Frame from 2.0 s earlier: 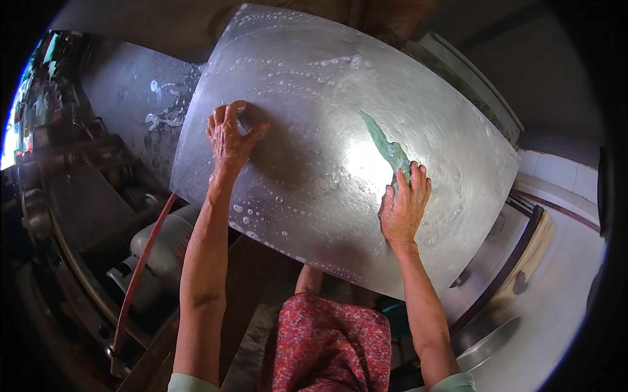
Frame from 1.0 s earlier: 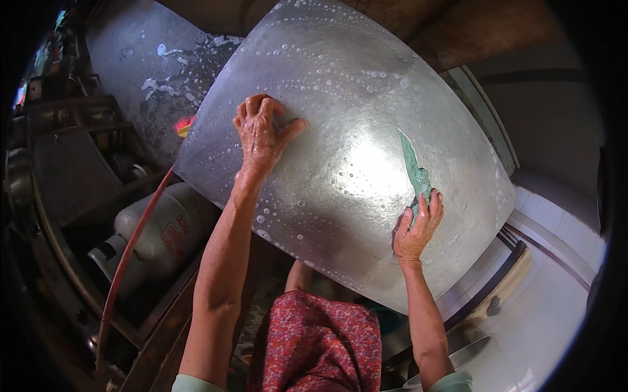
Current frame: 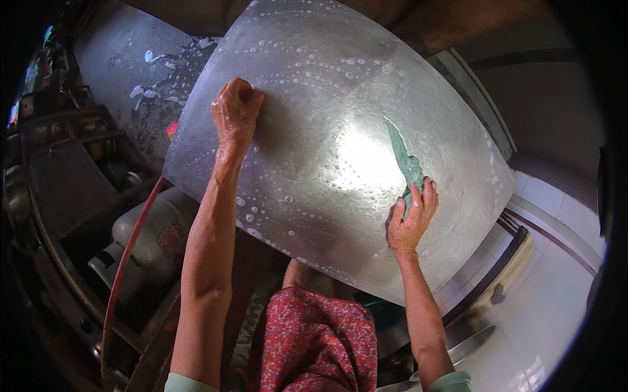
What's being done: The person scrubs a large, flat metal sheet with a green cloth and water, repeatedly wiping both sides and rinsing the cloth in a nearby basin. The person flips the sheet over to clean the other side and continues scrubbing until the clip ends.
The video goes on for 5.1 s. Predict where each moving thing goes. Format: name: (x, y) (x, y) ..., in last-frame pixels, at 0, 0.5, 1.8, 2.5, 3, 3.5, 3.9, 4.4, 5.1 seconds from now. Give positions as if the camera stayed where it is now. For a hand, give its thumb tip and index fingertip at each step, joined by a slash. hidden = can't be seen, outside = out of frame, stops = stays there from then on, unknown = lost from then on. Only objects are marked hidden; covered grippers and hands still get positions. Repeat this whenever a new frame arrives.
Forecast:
green cloth: (411, 167) (412, 166) (263, 101) (265, 109) (290, 137) stops
left hand: (257, 94)/(249, 92) (298, 128)/(296, 123) (263, 122)/(253, 110) (263, 124)/(254, 111) (266, 98)/(250, 102) (266, 100)/(249, 102) (260, 102)/(247, 102) (261, 106)/(257, 97) (268, 111)/(265, 99)

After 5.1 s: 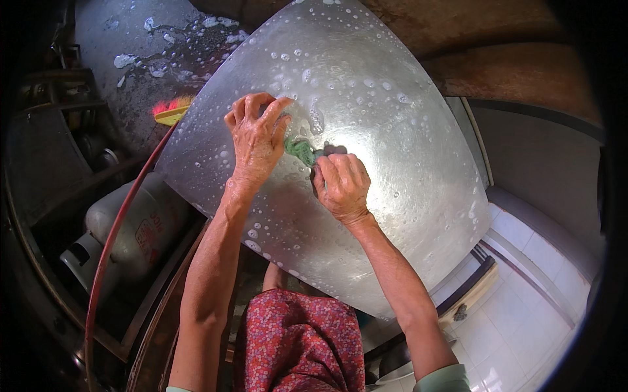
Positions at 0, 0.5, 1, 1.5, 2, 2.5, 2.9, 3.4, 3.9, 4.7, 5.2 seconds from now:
green cloth: (302, 151) (291, 157) (279, 121) (446, 187) (299, 101) (444, 237) (445, 237) (447, 236) (417, 84) (403, 46) (243, 166)
left hand: (286, 120)/(286, 106) (275, 152)/(267, 126) (267, 167)/(236, 137) (271, 168)/(249, 136) (266, 163)/(246, 130) (277, 99)/(243, 83) (274, 102)/(245, 88) (280, 108)/(249, 88) (273, 101)/(263, 83) (226, 133)/(188, 115) (190, 166)/(165, 154)
right hand: (323, 168)/(323, 160) (309, 184)/(303, 173) (287, 134)/(282, 118) (441, 201)/(455, 190) (277, 113)/(290, 88) (442, 240)/(455, 230) (442, 239)/(455, 230) (444, 234)/(457, 229) (408, 79)/(436, 80) (391, 40)/(415, 39) (241, 198)/(242, 169)

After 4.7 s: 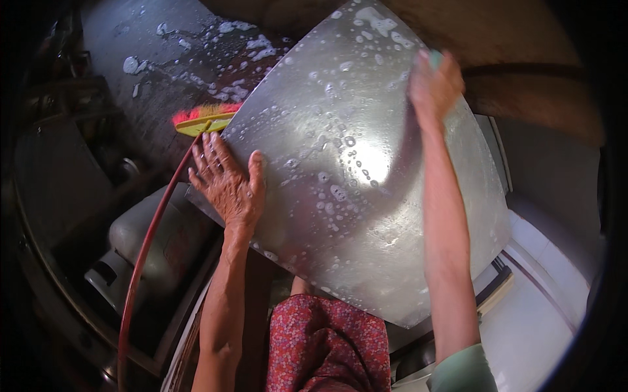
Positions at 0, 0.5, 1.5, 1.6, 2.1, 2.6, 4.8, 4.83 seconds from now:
green cloth: (435, 61) (275, 188) (364, 278) (401, 295) (444, 209) (439, 297) (405, 291) (402, 287)
left hand: (256, 155)/(214, 136) (219, 187)/(190, 175) (191, 186)/(179, 171) (222, 212)/(213, 198) (293, 240)/(277, 237) (447, 273)/(452, 266) (428, 266)/(429, 269) (428, 266)/(429, 269)
right hand: (423, 54)/(447, 53) (273, 220)/(275, 192) (346, 285)/(372, 273) (386, 297)/(411, 291) (414, 231)/(434, 218) (448, 289)/(458, 277) (420, 271)/(421, 264) (420, 269)/(421, 262)

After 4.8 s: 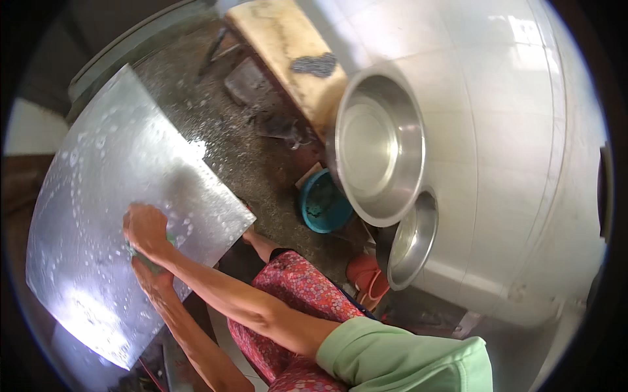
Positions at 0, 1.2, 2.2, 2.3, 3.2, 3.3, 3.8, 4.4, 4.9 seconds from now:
green cloth: (155, 257) (206, 181) (143, 212) (145, 214) (157, 211) (158, 206) (171, 199) (144, 194) (135, 164)
left hand: (129, 230)/(140, 219) (199, 181)/(199, 168) (104, 267)/(103, 262) (109, 266)/(109, 262) (133, 210)/(144, 199) (136, 210)/(146, 196) (157, 194)/(166, 180) (120, 190)/(134, 175) (115, 165)/(125, 158)
right hand: (127, 248)/(127, 239) (339, 163)/(325, 178) (180, 139)/(169, 152) (174, 145)/(164, 159) (332, 154)/(321, 157) (360, 156)/(350, 160) (244, 189)/(227, 201) (376, 160)/(369, 163) (152, 168)/(155, 170)

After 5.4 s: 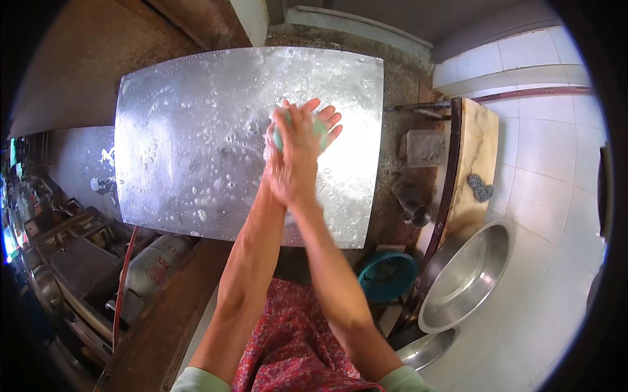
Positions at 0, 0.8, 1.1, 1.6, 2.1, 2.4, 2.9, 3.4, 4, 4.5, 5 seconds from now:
green cloth: (304, 132) (333, 94) (349, 104) (391, 200) (352, 197) (369, 211) (365, 200) (341, 196) (381, 235) (328, 201) (325, 218)
left hand: (293, 105)/(320, 102) (302, 96)/(322, 95) (323, 136)/(317, 119) (322, 192)/(313, 162) (149, 144)/(132, 138) (312, 150)/(297, 117) (294, 113)/(283, 84) (145, 109)/(130, 106) (403, 139)/(404, 109) (193, 75)/(176, 63) (171, 165)/(145, 163)
right hand: (277, 134)/(287, 113) (317, 85)/(316, 84) (349, 85)/(340, 93) (401, 179)/(394, 188) (359, 175)/(356, 185) (383, 187)/(377, 197) (376, 174)/(371, 187) (351, 174)/(346, 184) (392, 219)/(384, 226) (333, 180)/(332, 191) (327, 197)/(328, 206)

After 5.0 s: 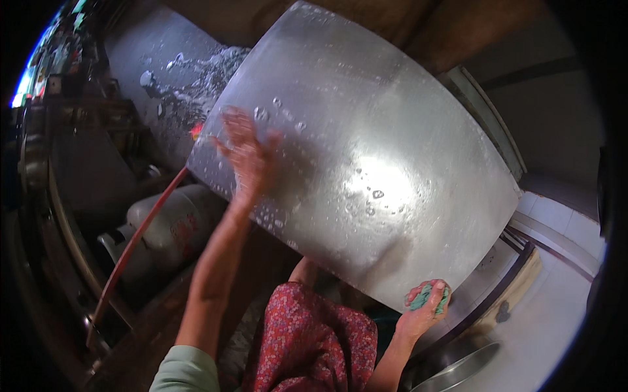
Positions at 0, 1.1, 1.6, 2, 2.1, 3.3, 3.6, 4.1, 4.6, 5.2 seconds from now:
green cloth: (430, 297) (424, 307) (437, 308) (428, 292) (440, 298) (444, 237) (471, 277) (467, 261) (468, 247) (459, 249)
left hand: (280, 135)/(250, 111) (242, 128)/(215, 110) (414, 226)/(423, 194) (192, 110)/(198, 92) (212, 114)/(202, 114) (447, 237)/(446, 233) (462, 274)/(471, 264) (461, 246)/(464, 236) (454, 246)/(452, 248) (435, 225)/(439, 234)
right hand: (445, 283)/(434, 286) (441, 293)/(430, 294) (453, 294)/(442, 295) (432, 282)/(435, 275) (434, 290)/(444, 282) (449, 351)/(447, 350) (472, 287)/(465, 283) (478, 274)/(478, 268) (472, 250)/(463, 248) (472, 251)/(469, 245)

